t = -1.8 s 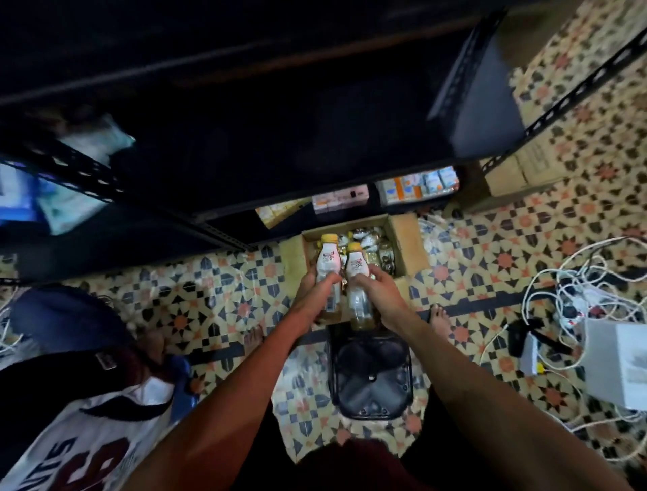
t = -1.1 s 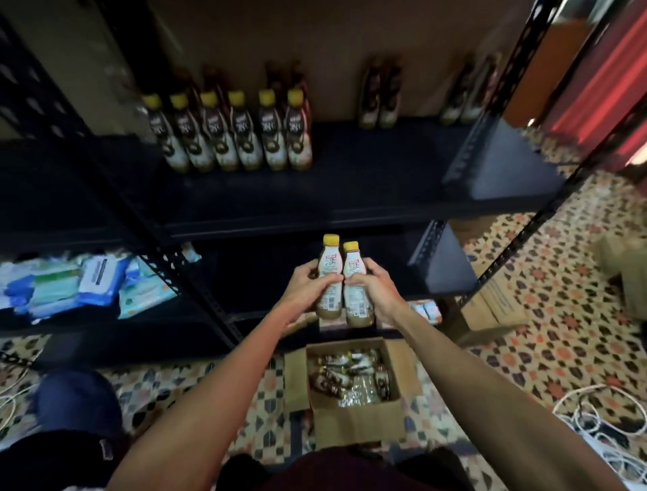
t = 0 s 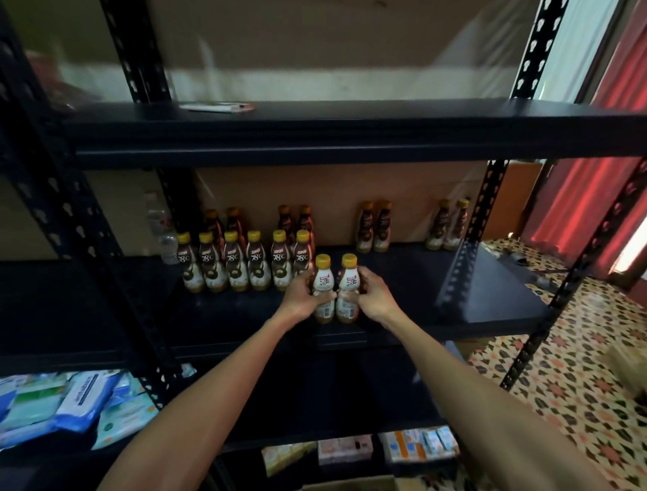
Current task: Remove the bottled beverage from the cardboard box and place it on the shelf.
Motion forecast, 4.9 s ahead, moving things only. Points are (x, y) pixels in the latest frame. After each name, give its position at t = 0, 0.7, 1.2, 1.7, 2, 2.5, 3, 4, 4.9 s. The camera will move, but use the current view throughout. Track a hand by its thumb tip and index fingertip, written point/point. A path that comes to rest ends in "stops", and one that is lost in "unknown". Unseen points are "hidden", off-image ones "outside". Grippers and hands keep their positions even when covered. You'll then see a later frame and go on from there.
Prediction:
yellow-capped drink bottle: (323, 290) (321, 288) (322, 287) (322, 287) (322, 288) (326, 283) (326, 267) (326, 259) hidden
yellow-capped drink bottle: (348, 290) (349, 288) (348, 287) (348, 285) (346, 285) (350, 283) (348, 266) (348, 261) hidden
left hand: (337, 297)/(327, 278) (321, 268)/(334, 252) (327, 273)/(327, 256) (328, 270)/(328, 249) (328, 270)/(328, 252) (331, 266)/(334, 248) (331, 246)/(331, 229) (335, 294)/(331, 274) outside/(352, 488)
right hand: (340, 298)/(345, 274) (342, 271)/(344, 257) (341, 269)/(344, 253) (340, 260)/(339, 252) (345, 261)/(333, 247) (355, 268)/(342, 254) (352, 254)/(343, 238) (358, 291)/(364, 262) outside

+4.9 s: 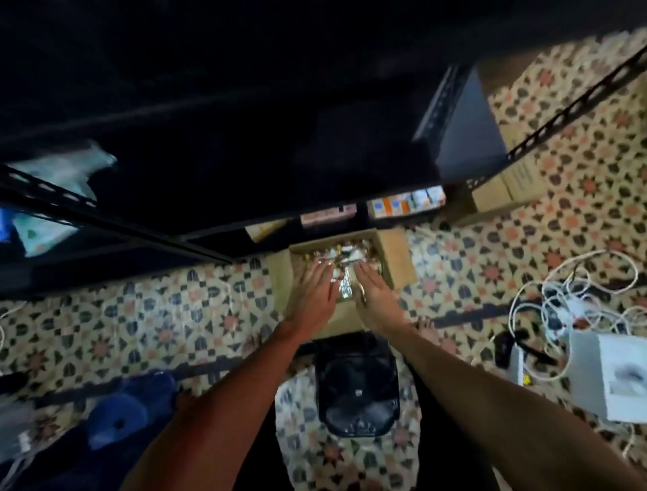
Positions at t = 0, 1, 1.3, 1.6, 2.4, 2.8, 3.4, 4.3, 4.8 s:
yellow-capped drink bottle: hidden (322, 274) (322, 274) (322, 274) (326, 276) (337, 273) (339, 275) (324, 264) outside
yellow-capped drink bottle: hidden (347, 259) (347, 259) (347, 259) (352, 275) (352, 273) (354, 285) (370, 245) (375, 65)
left hand: (336, 280)/(331, 262) (338, 277)/(335, 270) (332, 276)/(329, 267) (320, 281)/(317, 261) (315, 289)/(320, 273) (341, 283)/(337, 280) (344, 279)/(344, 282) (338, 244)/(341, 221) (312, 74)/(318, 9)
right hand: (353, 281)/(355, 265) (355, 279)/(355, 268) (354, 266)/(346, 253) (354, 266)/(344, 251) (340, 273)/(343, 278) (345, 275)/(346, 276) (347, 285)/(348, 282) (353, 246)/(352, 219) (350, 88)/(343, 40)

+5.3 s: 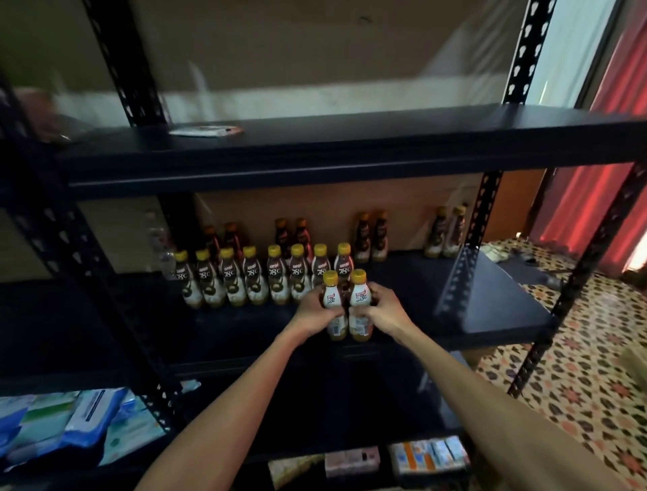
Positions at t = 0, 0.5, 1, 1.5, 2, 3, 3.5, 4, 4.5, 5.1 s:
yellow-capped drink bottle: (334, 306) (334, 300) (335, 300) (332, 303) (334, 303) (356, 295) (370, 281) (365, 275) stops
yellow-capped drink bottle: (360, 306) (358, 300) (359, 301) (359, 300) (358, 300) (380, 294) (392, 280) (387, 273) stops
left hand: (345, 314)/(344, 296) (333, 285)/(343, 258) (336, 285)/(347, 262) (337, 287)/(334, 265) (339, 284)/(334, 264) (363, 280)/(360, 264) (375, 262)/(377, 240) (372, 250)/(371, 242) (373, 265)/(371, 240) (359, 389)/(357, 364)
right hand: (351, 315)/(352, 294) (346, 284)/(353, 264) (352, 282)/(351, 267) (352, 284)/(352, 264) (351, 276)/(347, 269) (383, 284)/(373, 268) (396, 272)/(389, 254) (390, 264)/(386, 241) (392, 267)/(406, 238) (366, 370)/(360, 347)

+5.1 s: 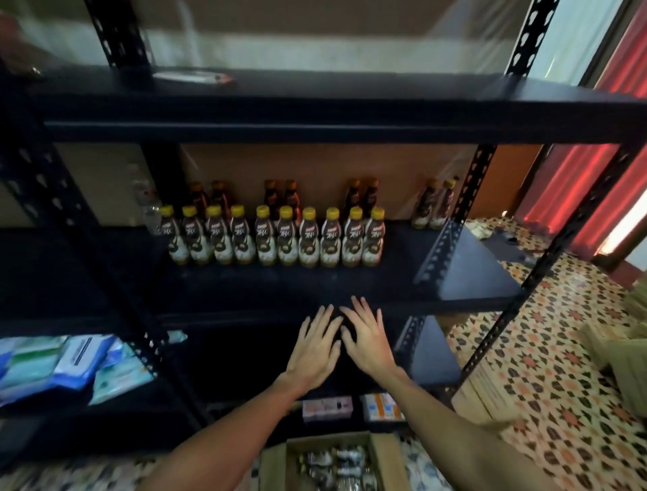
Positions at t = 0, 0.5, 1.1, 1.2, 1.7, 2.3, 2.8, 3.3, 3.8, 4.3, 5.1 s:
yellow-capped drink bottle: hidden hidden (327, 466) (327, 466) (327, 466) (327, 472) (329, 475) (331, 482) (319, 472) (306, 438) (313, 318)
yellow-capped drink bottle: hidden hidden (369, 475) (369, 475) (369, 475) (367, 474) (343, 471) (344, 488) (339, 481) (333, 442) (341, 319)
left hand: (338, 342)/(338, 321) (333, 440)/(336, 416) outside/(340, 477) outside/(339, 482) (331, 482)/outside (328, 480)/(328, 483) (331, 489)/outside outside (326, 480)/(325, 489) (319, 437)/(318, 434) (331, 313)/(325, 298)
right hand: (345, 326)/(342, 306) (354, 439)/(350, 422) outside/(361, 489) outside outside outside/(363, 488) (341, 473)/(342, 486) outside (326, 478)/(340, 480) (317, 439)/(325, 431) (329, 317)/(332, 305)

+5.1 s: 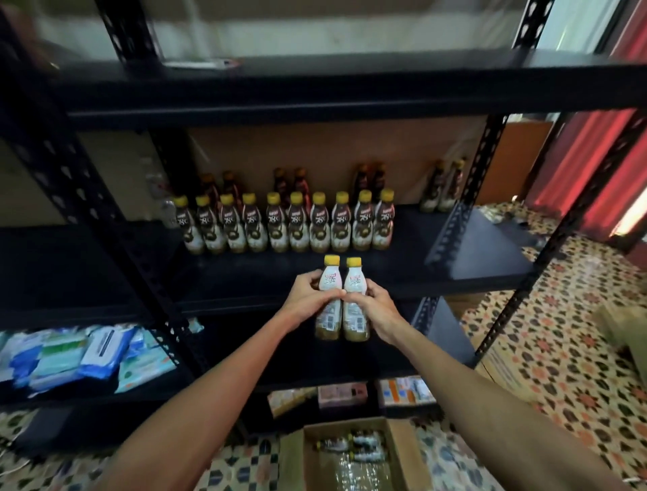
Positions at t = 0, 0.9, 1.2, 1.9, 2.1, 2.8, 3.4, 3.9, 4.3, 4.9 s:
yellow-capped drink bottle: (329, 299) (327, 248) (328, 248) (327, 249) (328, 248) (329, 249) (349, 245) (412, 237) (411, 226) (405, 221)
yellow-capped drink bottle: (355, 300) (352, 246) (353, 246) (353, 247) (354, 247) (352, 247) (374, 246) (436, 241) (434, 227) (427, 220)
left hand: (345, 295)/(338, 281) (339, 233)/(332, 205) (333, 225)/(336, 218) (334, 234)/(338, 214) (338, 234)/(337, 212) (339, 232)/(334, 207) (360, 234)/(358, 214) (426, 230)/(421, 218) (424, 208)/(417, 196) (419, 203)/(412, 190)
right hand: (343, 299)/(345, 288) (342, 241)/(351, 214) (348, 231)/(346, 218) (350, 232)/(344, 217) (344, 225)/(345, 212) (345, 227)/(344, 214) (377, 237)/(369, 215) (441, 231)/(435, 215) (443, 217)/(438, 200) (438, 212)/(431, 195)

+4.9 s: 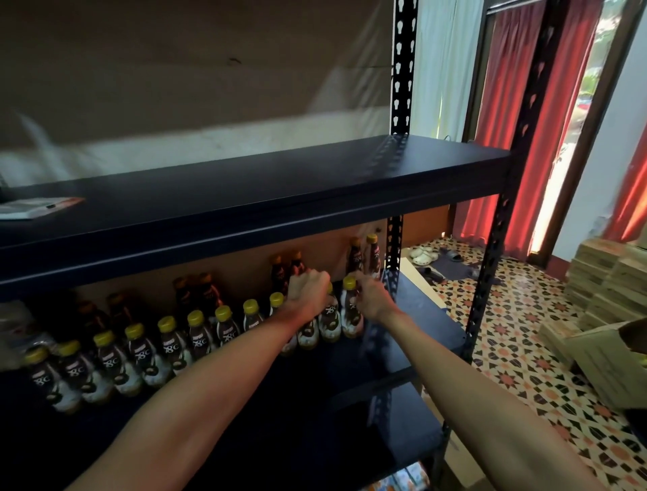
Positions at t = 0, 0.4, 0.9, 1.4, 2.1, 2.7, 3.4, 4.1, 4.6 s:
left hand: (335, 296)/(326, 281) (331, 306)/(318, 276) (289, 443)/(283, 414) outside outside outside outside outside outside
right hand: (358, 300)/(348, 282) (352, 322)/(360, 289) (302, 436)/(301, 398) outside outside outside outside outside outside

